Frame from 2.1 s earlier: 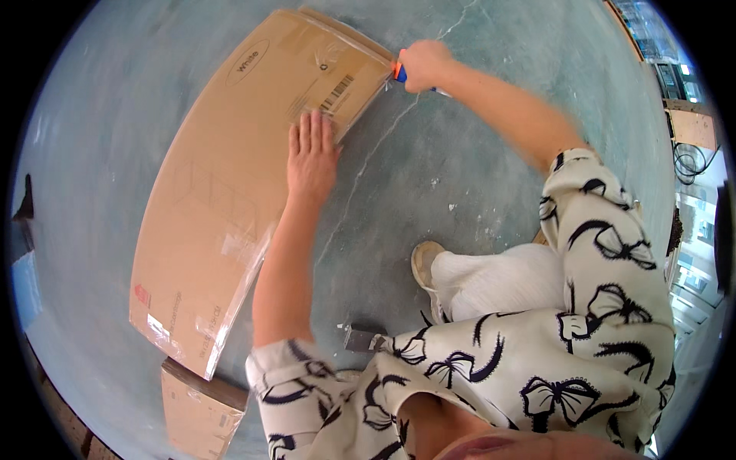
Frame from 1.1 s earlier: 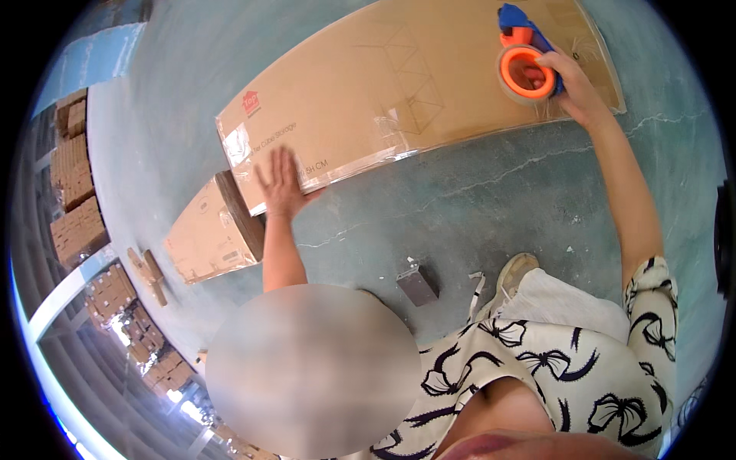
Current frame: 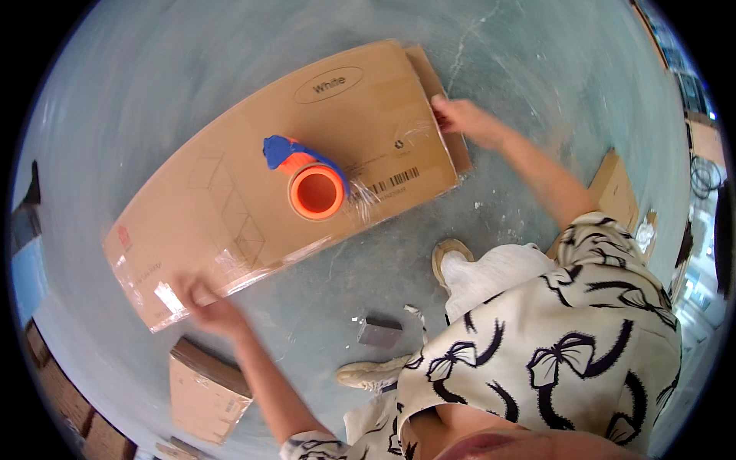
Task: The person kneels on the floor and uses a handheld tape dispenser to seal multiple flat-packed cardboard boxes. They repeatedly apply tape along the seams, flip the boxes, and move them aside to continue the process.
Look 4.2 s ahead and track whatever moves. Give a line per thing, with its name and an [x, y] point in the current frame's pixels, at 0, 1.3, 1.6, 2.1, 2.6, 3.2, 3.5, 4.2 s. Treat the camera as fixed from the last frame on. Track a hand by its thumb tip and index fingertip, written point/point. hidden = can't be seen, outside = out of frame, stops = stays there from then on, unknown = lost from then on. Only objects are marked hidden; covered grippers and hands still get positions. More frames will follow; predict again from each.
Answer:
blue and orange tape dispenser: [308, 178] [308, 178] [308, 178] [308, 178] [280, 241] [359, 222] [434, 200] [425, 188]
long flat cardboard box: [282, 184] [271, 210] [244, 227] [218, 246] [225, 235] [232, 233] [235, 234] [246, 226]
left hand: [205, 285]/[190, 281] [430, 222]/[423, 221] [389, 237]/[380, 218] [386, 233]/[381, 212] [391, 225]/[385, 212] [388, 225]/[384, 218] [385, 237]/[384, 229] [374, 207]/[366, 192]
right hand: [432, 96]/[427, 108] [351, 87]/[352, 88] [335, 107]/[333, 103] [309, 175]/[299, 141] [304, 197]/[298, 164] [385, 198]/[346, 176] [451, 204]/[420, 179] [399, 192]/[386, 179]

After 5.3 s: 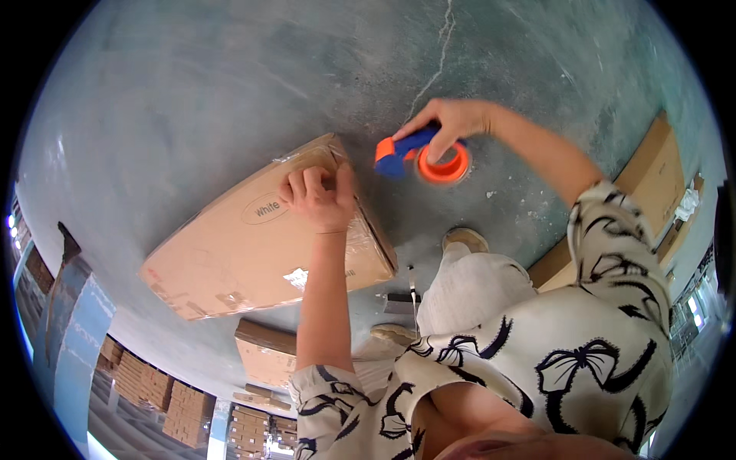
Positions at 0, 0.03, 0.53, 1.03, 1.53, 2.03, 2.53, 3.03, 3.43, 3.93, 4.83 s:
blue and orange tape dispenser: [423, 154] [419, 163] [339, 146] [400, 257] [385, 276] [426, 247] [428, 139] [231, 275] [222, 261] [189, 237] [149, 284]
long flat cardboard box: [262, 239] [264, 238] [256, 229] [253, 228] [244, 228] [244, 232] [234, 237] [219, 229] [198, 222] [220, 192] [221, 221]
left hand: [340, 167]/[325, 176] [340, 166]/[326, 176] [281, 117]/[267, 129] [259, 111]/[245, 119] [371, 216]/[371, 195] [279, 91]/[247, 86] [227, 259]/[222, 260] [206, 311]/[211, 306] [195, 308]/[203, 297] [214, 281]/[222, 269] [209, 289]/[213, 287]
right hand: [422, 157]/[388, 140] [421, 172]/[389, 150] [351, 150]/[331, 125] [416, 276]/[394, 243] [392, 292]/[370, 277] [434, 266]/[409, 238] [438, 155]/[414, 145] [220, 320]/[203, 289] [214, 305]/[201, 278] [187, 278]/[188, 269] [160, 337]/[146, 305]

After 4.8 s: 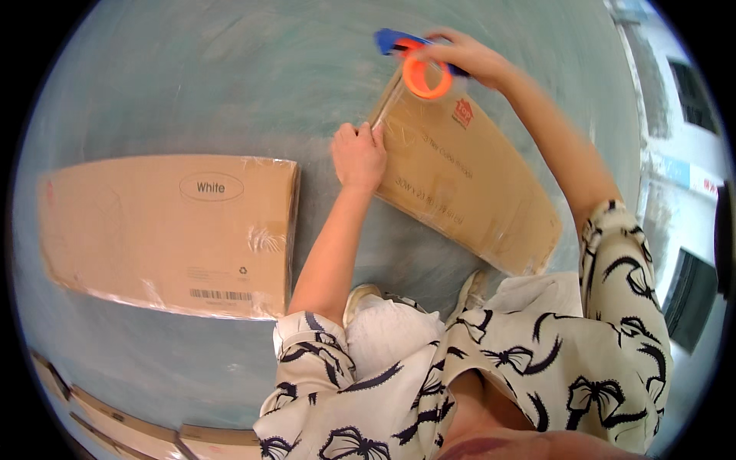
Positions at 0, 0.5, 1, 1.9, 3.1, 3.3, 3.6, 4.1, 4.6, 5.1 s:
blue and orange tape dispenser: [419, 62] [379, 134] [454, 148] [446, 96] [412, 74] [412, 72] [407, 72] [469, 109] [439, 74] [538, 122]
long flat cardboard box: [466, 178] [472, 191] [469, 181] [458, 187] [444, 182] [444, 182] [446, 179] [438, 191] [455, 199] [439, 194]
left hand: [380, 132]/[368, 132] [402, 166]/[394, 167] [399, 164]/[391, 169] [421, 149]/[399, 145] [374, 242]/[379, 248] [347, 229]/[337, 235] [347, 195]/[329, 208] [346, 201]/[329, 207] [452, 99]/[431, 103] [490, 120]/[474, 123]
right hand: [419, 59]/[421, 51] [363, 139]/[370, 121] [457, 160]/[448, 137] [473, 95]/[418, 70] [428, 64]/[388, 81] [420, 66]/[392, 86] [422, 64]/[388, 91] [489, 108]/[450, 101] [470, 81]/[449, 89] [548, 130]/[531, 112]

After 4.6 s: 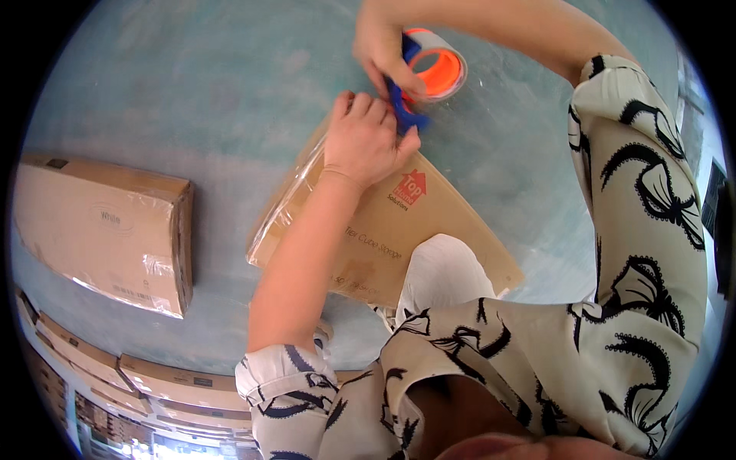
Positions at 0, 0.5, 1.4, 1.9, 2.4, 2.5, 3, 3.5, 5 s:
blue and orange tape dispenser: [422, 77] [536, 191] [364, 183] [366, 176] [285, 382] [314, 436] outside [431, 450] [439, 424]
long flat cardboard box: [385, 236] [384, 206] [421, 188] stops
left hand: [417, 127]/[388, 119] [468, 167]/[448, 155] [270, 400]/[256, 383] outside [357, 438]/[357, 437] [377, 429]/[376, 426] [414, 425]/[414, 418] [497, 404]/[497, 399] [438, 437]/[438, 434]
right hand: [461, 106]/[431, 100] [543, 208]/[535, 172] [381, 224]/[354, 172] [374, 204]/[360, 177] [297, 430]/[286, 412] outside outside outside [439, 439]/[433, 431]

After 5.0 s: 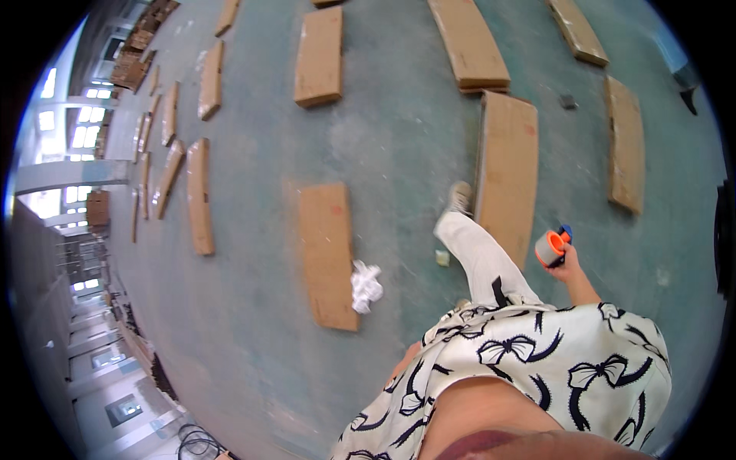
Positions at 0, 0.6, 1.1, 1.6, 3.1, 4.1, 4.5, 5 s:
blue and orange tape dispenser: [554, 246] [535, 135] [489, 190] [516, 228] [517, 212] stops
left hand: [433, 349]/[432, 348] [378, 146]/[375, 149] [388, 102]/[384, 101] [482, 124]/[495, 123] [485, 183]/[500, 192] [482, 209]/[491, 216] [483, 213]/[488, 217] [472, 208]/[474, 225]
right hand: [558, 244]/[549, 240] [540, 145]/[531, 141] [492, 201]/[488, 203] [524, 233]/[532, 240] [483, 232]/[489, 243] [509, 243]/[513, 257] [545, 239]/[545, 247] [532, 235]/[531, 244]

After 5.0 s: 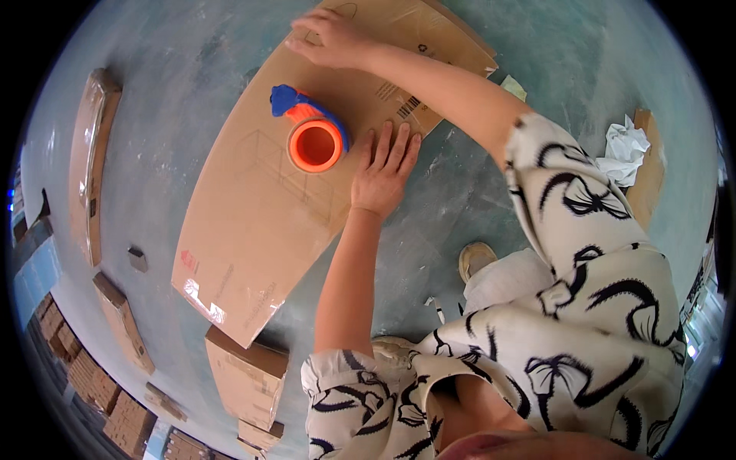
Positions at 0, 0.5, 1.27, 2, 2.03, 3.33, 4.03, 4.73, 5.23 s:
blue and orange tape dispenser: [311, 130] [458, 82] [492, 175] [482, 152] [484, 146] [536, 68] [433, 204] [436, 179] [435, 158]
long flat cardboard box: [299, 167] [289, 185] [292, 178] [304, 172] [300, 171] [313, 149] [321, 155] [311, 147] [315, 132]
left hand: [394, 170]/[413, 136] [402, 162]/[412, 131] [395, 167]/[408, 136] [423, 120]/[415, 84] [420, 118]/[414, 83] [451, 99]/[457, 72] [369, 196]/[363, 177] [374, 163]/[368, 144] [386, 150]/[378, 124]
right hand: [286, 57]/[298, 42] [451, 86]/[450, 59] [485, 188]/[483, 152] [452, 146]/[455, 140] [452, 147]/[456, 143] [519, 54]/[510, 40] [406, 179]/[400, 139] [448, 184]/[441, 137] [412, 145]/[424, 120]

